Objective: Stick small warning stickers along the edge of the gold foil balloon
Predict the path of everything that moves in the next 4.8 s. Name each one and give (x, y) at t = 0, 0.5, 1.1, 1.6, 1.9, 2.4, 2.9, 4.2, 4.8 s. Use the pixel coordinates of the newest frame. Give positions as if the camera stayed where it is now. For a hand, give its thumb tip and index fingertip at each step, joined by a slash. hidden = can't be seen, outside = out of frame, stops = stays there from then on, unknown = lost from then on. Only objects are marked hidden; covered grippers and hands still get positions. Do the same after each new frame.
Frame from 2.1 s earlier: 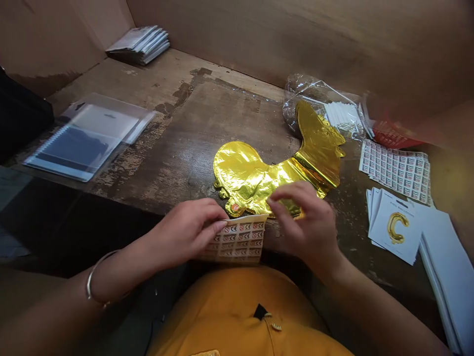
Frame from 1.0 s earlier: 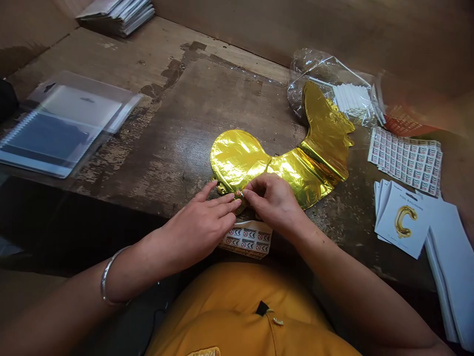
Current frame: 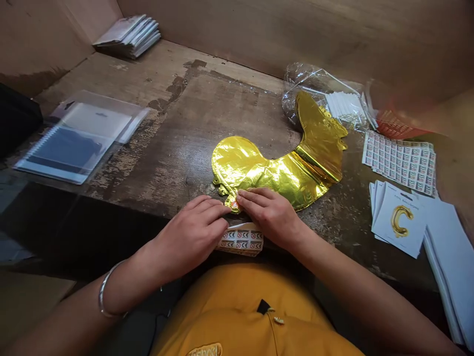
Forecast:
sheet of CE warning stickers: (238, 239) (247, 241) (250, 240) (249, 239) (257, 241) (258, 249) (247, 248) (248, 241) (248, 241)
gold foil balloon: (267, 177) (266, 172) (268, 173) (302, 148) (319, 135) stops
small warning sticker: hidden hidden hidden hidden hidden hidden (250, 231) (243, 195) (239, 196)
left hand: (224, 229)/(226, 230) (234, 225)/(231, 225) (243, 224)/(236, 226) (242, 222)/(237, 226) (245, 224)/(246, 228) (247, 235)/(240, 230) (249, 235)/(243, 234) (231, 225)/(232, 225) unknown
right hand: (245, 209)/(236, 201) (249, 180)/(258, 194) (271, 192)/(264, 188) unknown

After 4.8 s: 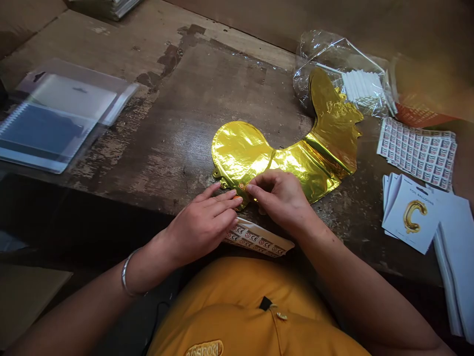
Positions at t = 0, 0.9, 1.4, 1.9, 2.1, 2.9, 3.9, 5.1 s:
sheet of CE warning stickers: (253, 238) (253, 238) (250, 236) (256, 238) (261, 238) (258, 237) (269, 239) (277, 257)
gold foil balloon: (270, 163) (270, 163) (270, 163) (272, 161) (271, 161) (306, 109) (336, 119) (336, 119)
right hand: (246, 185)/(249, 193) (245, 187)/(249, 194) (258, 192)/(244, 184) (253, 181)/(263, 192) (257, 165)/(272, 184) (329, 122)/(328, 124) (318, 227)/(319, 217) (317, 266)/(318, 244)

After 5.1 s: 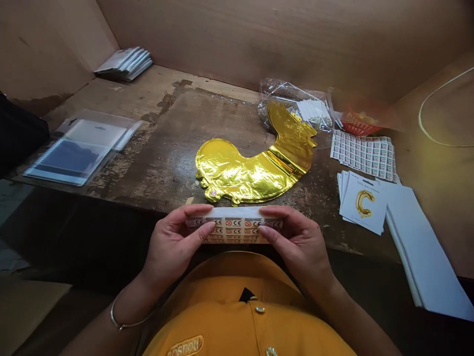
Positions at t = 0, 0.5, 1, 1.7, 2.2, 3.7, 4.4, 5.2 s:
sheet of CE warning stickers: (234, 225) (241, 229) (232, 234) (226, 239) (215, 251) (194, 211) (196, 219) (195, 219)
small warning sticker: hidden hidden hidden hidden (244, 218) (229, 178) (218, 186) (217, 187)
left hand: (214, 222)/(211, 210) (208, 224)/(208, 225) (205, 220)/(200, 224) (234, 221)/(231, 225) (236, 219)/(236, 226) (212, 208)/(212, 212) (212, 214)/(212, 217) (212, 212)/(213, 218)
right hand: (260, 228)/(259, 212) (265, 226)/(263, 228) (261, 221)/(264, 227) (246, 224)/(245, 228) (246, 222)/(244, 214) (232, 174)/(234, 178) (220, 182)/(222, 187) (224, 182)/(228, 178)

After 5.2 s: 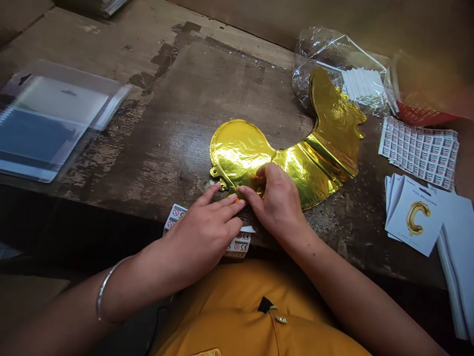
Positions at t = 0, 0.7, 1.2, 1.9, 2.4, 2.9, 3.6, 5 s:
sheet of CE warning stickers: (211, 235) (208, 227) (228, 236) (229, 232) (247, 245) (235, 269) (234, 278) (223, 282)
gold foil balloon: (268, 163) (265, 163) (267, 164) (337, 122) stops
left hand: (234, 229)/(234, 233) (226, 225)/(225, 226) (249, 218)/(241, 222) (248, 215)/(244, 221) (249, 234)/(248, 226) (251, 244)/(245, 247) (254, 245)/(249, 248) (249, 242)/(240, 244)
right hand: (247, 183)/(253, 179) (253, 188)/(258, 198) (264, 194)/(262, 174) (377, 99)/(377, 98) (265, 234)/(265, 241) (268, 244)/(265, 234) (267, 241)/(262, 244) (264, 242)/(257, 236)

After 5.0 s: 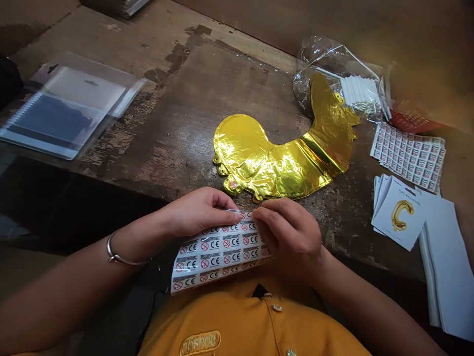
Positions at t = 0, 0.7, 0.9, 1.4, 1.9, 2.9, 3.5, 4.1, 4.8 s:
sheet of CE warning stickers: (221, 251) (222, 253) (221, 253) (223, 252) (223, 253) (224, 248) (230, 220) stops
small warning sticker: hidden hidden hidden hidden hidden (248, 214) (251, 171) (241, 175) (241, 177)
left hand: (245, 219)/(237, 223) (247, 219)/(239, 224) (246, 218)/(238, 222) (247, 220)/(239, 225) (248, 216)/(236, 224) (248, 213)/(240, 225) (227, 206)/(231, 209) stops
right hand: (258, 221)/(252, 214) (258, 227)/(251, 218) (256, 220)/(251, 214) (256, 223)/(251, 216) (259, 222)/(251, 215) (256, 221)/(250, 219) (253, 170)/(254, 174) (245, 172)/(246, 177) (261, 166)/(258, 160)

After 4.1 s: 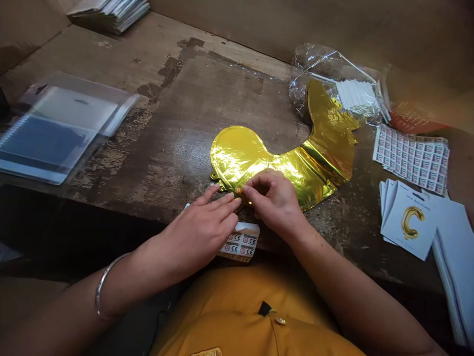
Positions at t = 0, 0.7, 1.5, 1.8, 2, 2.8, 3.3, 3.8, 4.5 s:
sheet of CE warning stickers: (233, 240) (233, 241) (244, 241) (236, 247) (239, 246) (261, 249) (248, 254) (245, 257) (237, 256)
gold foil balloon: (267, 166) (267, 166) (267, 170) (269, 170) (267, 173) (336, 132) stops
left hand: (229, 226)/(233, 225) (232, 225)/(233, 224) (238, 225)/(234, 225) (243, 222)/(233, 225) (243, 222)/(237, 224) (252, 230)/(248, 235) (242, 249)/(234, 233) (245, 246)/(239, 243) (243, 240)/(235, 240)
right hand: (245, 186)/(246, 192) (261, 180)/(258, 173) (257, 173)/(271, 191) (256, 201)/(252, 181) (293, 167)/(288, 167) (293, 211)/(286, 189) (272, 239)/(272, 246) (263, 237)/(258, 235) (263, 247)/(258, 243)

